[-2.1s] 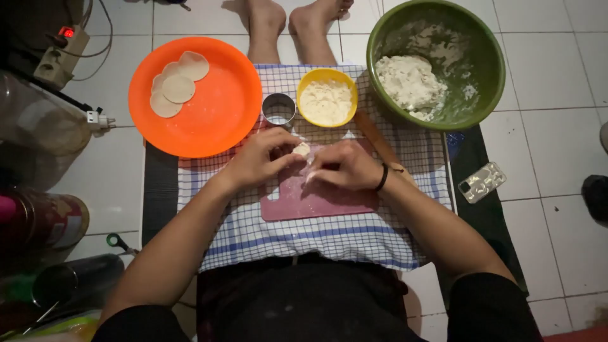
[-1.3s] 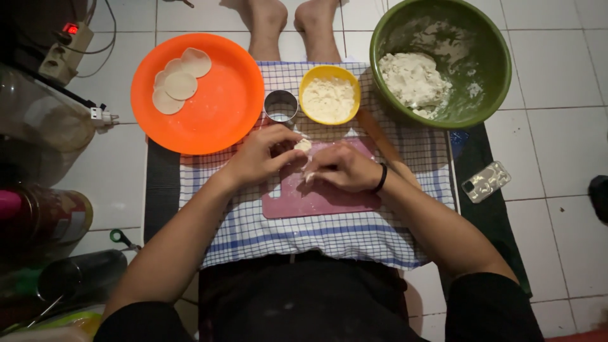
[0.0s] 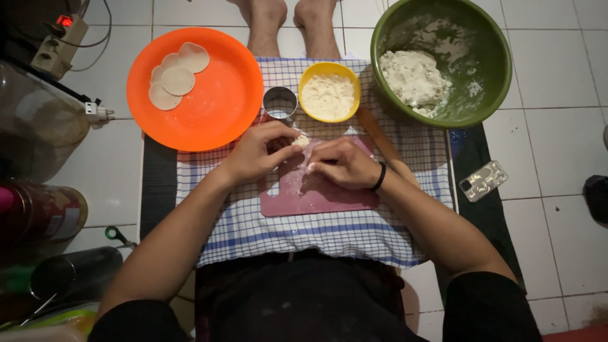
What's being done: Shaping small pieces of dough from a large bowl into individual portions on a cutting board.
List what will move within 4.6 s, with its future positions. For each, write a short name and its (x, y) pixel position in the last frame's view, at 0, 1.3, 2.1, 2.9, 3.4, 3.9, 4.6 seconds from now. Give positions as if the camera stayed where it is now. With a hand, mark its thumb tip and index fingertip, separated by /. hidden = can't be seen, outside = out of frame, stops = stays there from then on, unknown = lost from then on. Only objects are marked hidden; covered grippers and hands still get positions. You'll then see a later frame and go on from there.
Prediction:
small piece of white dough: (301, 141) (300, 141) (301, 146) (296, 168) (293, 169) (300, 175) (293, 182)
left hand: (298, 150)/(299, 139) (298, 150)/(298, 140) (300, 155)/(299, 141) (289, 137)/(296, 147) (289, 135)/(291, 152) stops
right hand: (310, 167)/(312, 175) (328, 158)/(317, 158) (328, 170)/(333, 168) (304, 179)/(300, 172) (296, 177)/(296, 173) (303, 184)/(307, 181) (294, 192)/(295, 188)

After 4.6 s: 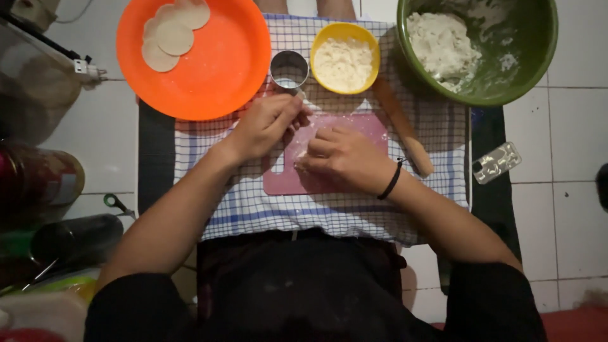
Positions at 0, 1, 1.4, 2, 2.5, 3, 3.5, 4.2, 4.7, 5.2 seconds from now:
small piece of white dough: (303, 157) (307, 140) (313, 141) (311, 138) (310, 141) (310, 137) (312, 140) (309, 133) (305, 122) (309, 120)
left hand: (296, 102)/(306, 122) (296, 100)/(306, 121) (299, 102)/(308, 121) (300, 103)/(301, 126) (300, 103)/(293, 129) (303, 103)/(293, 132) (306, 101)/(299, 127) (300, 99)/(298, 121) (296, 97)/(295, 117) (297, 93)/(300, 109)
right hand: (303, 167)/(304, 163) (320, 151)/(317, 144) (324, 153)/(318, 144) (310, 149)/(300, 125) (317, 138)/(299, 129) (313, 142)/(299, 132) (308, 146)/(301, 143) (303, 132)/(298, 143) (301, 123)/(293, 119) (300, 130)/(295, 122)

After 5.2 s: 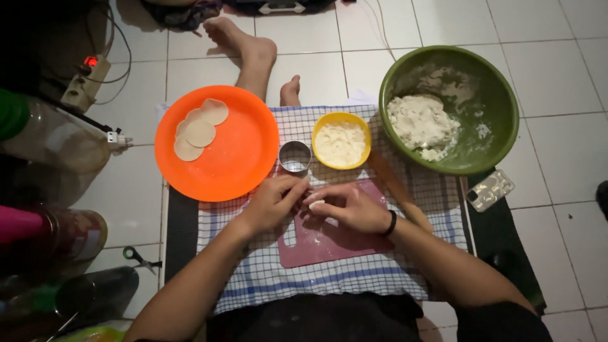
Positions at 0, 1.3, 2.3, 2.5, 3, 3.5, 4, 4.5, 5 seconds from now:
small piece of white dough: (316, 205) (313, 208) (314, 213) (314, 210) (316, 210) (318, 208) (324, 214) stops
right hand: (309, 215)/(305, 207) (312, 217)/(307, 206) (318, 224)/(306, 209) (321, 217)/(303, 206) (322, 215)/(309, 203) (326, 215)/(309, 196) (320, 215)/(313, 217) (324, 222)/(307, 205) (321, 221)/(314, 226)

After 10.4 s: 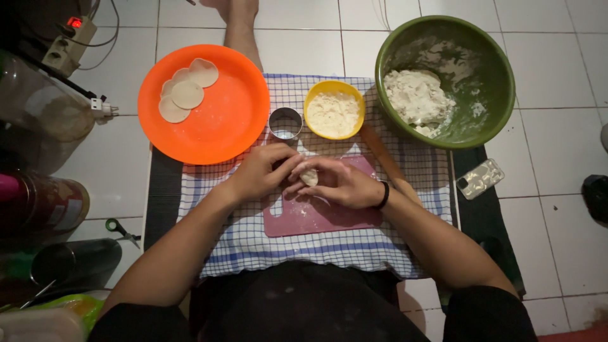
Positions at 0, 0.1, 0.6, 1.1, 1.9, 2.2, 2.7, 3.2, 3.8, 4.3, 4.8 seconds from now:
small piece of white dough: (309, 177) (309, 179) (308, 191) (304, 182) (311, 188) (305, 178) (312, 181) (306, 175) stops
right hand: (305, 195)/(292, 177) (308, 193)/(292, 176) (306, 192)/(301, 197) (307, 195)/(289, 178) (310, 183)/(301, 189) (311, 181)/(291, 169) (308, 184)/(298, 181) (306, 180)/(291, 166) (310, 177)/(296, 151) (307, 173)/(295, 163) (305, 182)/(295, 171)

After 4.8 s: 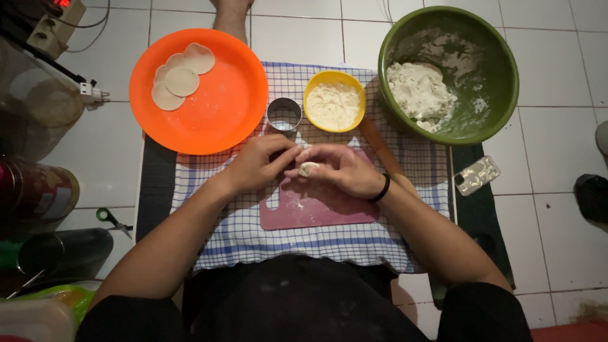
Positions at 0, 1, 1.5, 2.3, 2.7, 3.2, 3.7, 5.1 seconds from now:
right hand: (304, 174)/(295, 162) (305, 186)/(298, 175) (298, 184)/(296, 172) (301, 187)/(293, 178) (302, 176)/(291, 165) (301, 182)/(293, 168) (300, 175)/(291, 169) (298, 182)/(290, 166)

